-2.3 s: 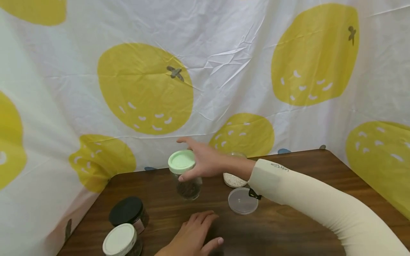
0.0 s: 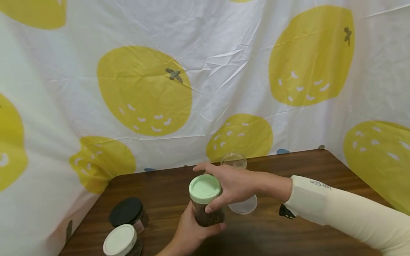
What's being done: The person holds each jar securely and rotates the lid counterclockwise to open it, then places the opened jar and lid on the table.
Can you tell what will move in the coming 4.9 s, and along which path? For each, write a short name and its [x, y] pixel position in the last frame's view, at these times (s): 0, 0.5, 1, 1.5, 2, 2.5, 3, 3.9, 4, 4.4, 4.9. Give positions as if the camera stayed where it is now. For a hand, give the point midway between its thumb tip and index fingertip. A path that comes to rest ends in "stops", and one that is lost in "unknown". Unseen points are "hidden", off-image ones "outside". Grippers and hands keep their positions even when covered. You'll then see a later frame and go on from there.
light green jar lid: [205, 188] [202, 186] [200, 187] [201, 189] [201, 189] [201, 193] [199, 192] [197, 189] stops
tall glass jar with brown contents: [208, 210] [206, 211] [205, 212] [206, 213] [206, 214] [206, 217] [204, 215] [203, 216] [203, 217] [202, 215] [201, 214]
right hand: [196, 182] [191, 180] [196, 186] [196, 188] [196, 189] [194, 191] [189, 188] [190, 185] [189, 186] stops

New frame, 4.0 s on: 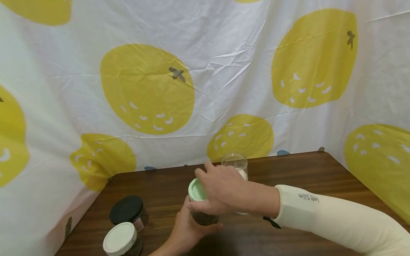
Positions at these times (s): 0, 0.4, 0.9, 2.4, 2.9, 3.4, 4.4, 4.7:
light green jar lid: [199, 190] [198, 190] [198, 191] [202, 190] [202, 193] [202, 198] [205, 197] [201, 193]
right hand: [192, 186] [189, 187] [190, 188] [192, 184] [194, 189] [196, 193] [185, 168] [189, 180]

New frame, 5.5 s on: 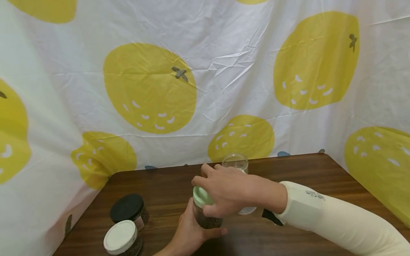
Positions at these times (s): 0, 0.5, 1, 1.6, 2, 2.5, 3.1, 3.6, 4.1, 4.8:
right hand: [196, 190] [198, 194] [198, 196] [193, 188] [194, 190] [197, 194] [200, 198] [204, 197] [208, 198] [212, 198]

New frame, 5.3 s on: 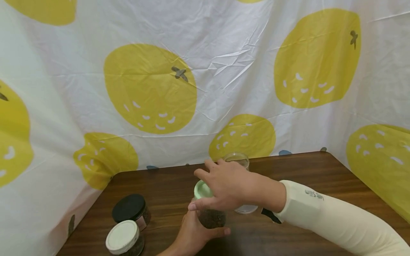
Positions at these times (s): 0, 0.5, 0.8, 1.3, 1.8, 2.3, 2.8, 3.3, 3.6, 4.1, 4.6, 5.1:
light green jar lid: [205, 191] [204, 194] [204, 195] [205, 197] [207, 192] [220, 176] [238, 165] [254, 169] [263, 179] [270, 190] [270, 197] [270, 197]
tall glass jar with brown contents: [211, 216] [210, 217] [210, 217] [210, 215] [210, 211] [211, 206] stops
right hand: [191, 185] [193, 189] [193, 189] [196, 190] [202, 188] [213, 173] [231, 165] [245, 165] [248, 177] [254, 186] [254, 191] [254, 188]

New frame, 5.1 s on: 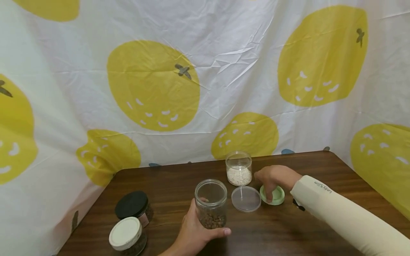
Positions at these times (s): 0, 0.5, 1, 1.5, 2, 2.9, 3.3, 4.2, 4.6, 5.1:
tall glass jar with brown contents: [211, 205] [213, 205] [215, 205] [215, 206] [220, 195] [242, 148] [258, 141] [264, 156] [263, 160] [263, 161]
left hand: [214, 205] [215, 204] [216, 202] [217, 203] [215, 211] [217, 214] [219, 215] stops
right hand: [256, 187] [217, 165] [220, 179] [222, 180] [224, 172] [248, 136] [262, 130] [266, 146] [265, 149] [265, 150]

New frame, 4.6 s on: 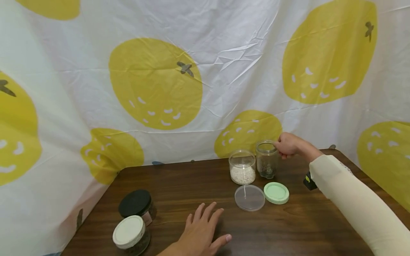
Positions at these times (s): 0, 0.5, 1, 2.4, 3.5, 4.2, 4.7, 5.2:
short jar with white lid: [131, 236] [131, 236] [131, 236] [131, 236] [141, 238] [145, 240] [149, 236] [163, 220]
right hand: [269, 148] [269, 148] [271, 140] [252, 154] [242, 168] [242, 171] [242, 174] [237, 178]

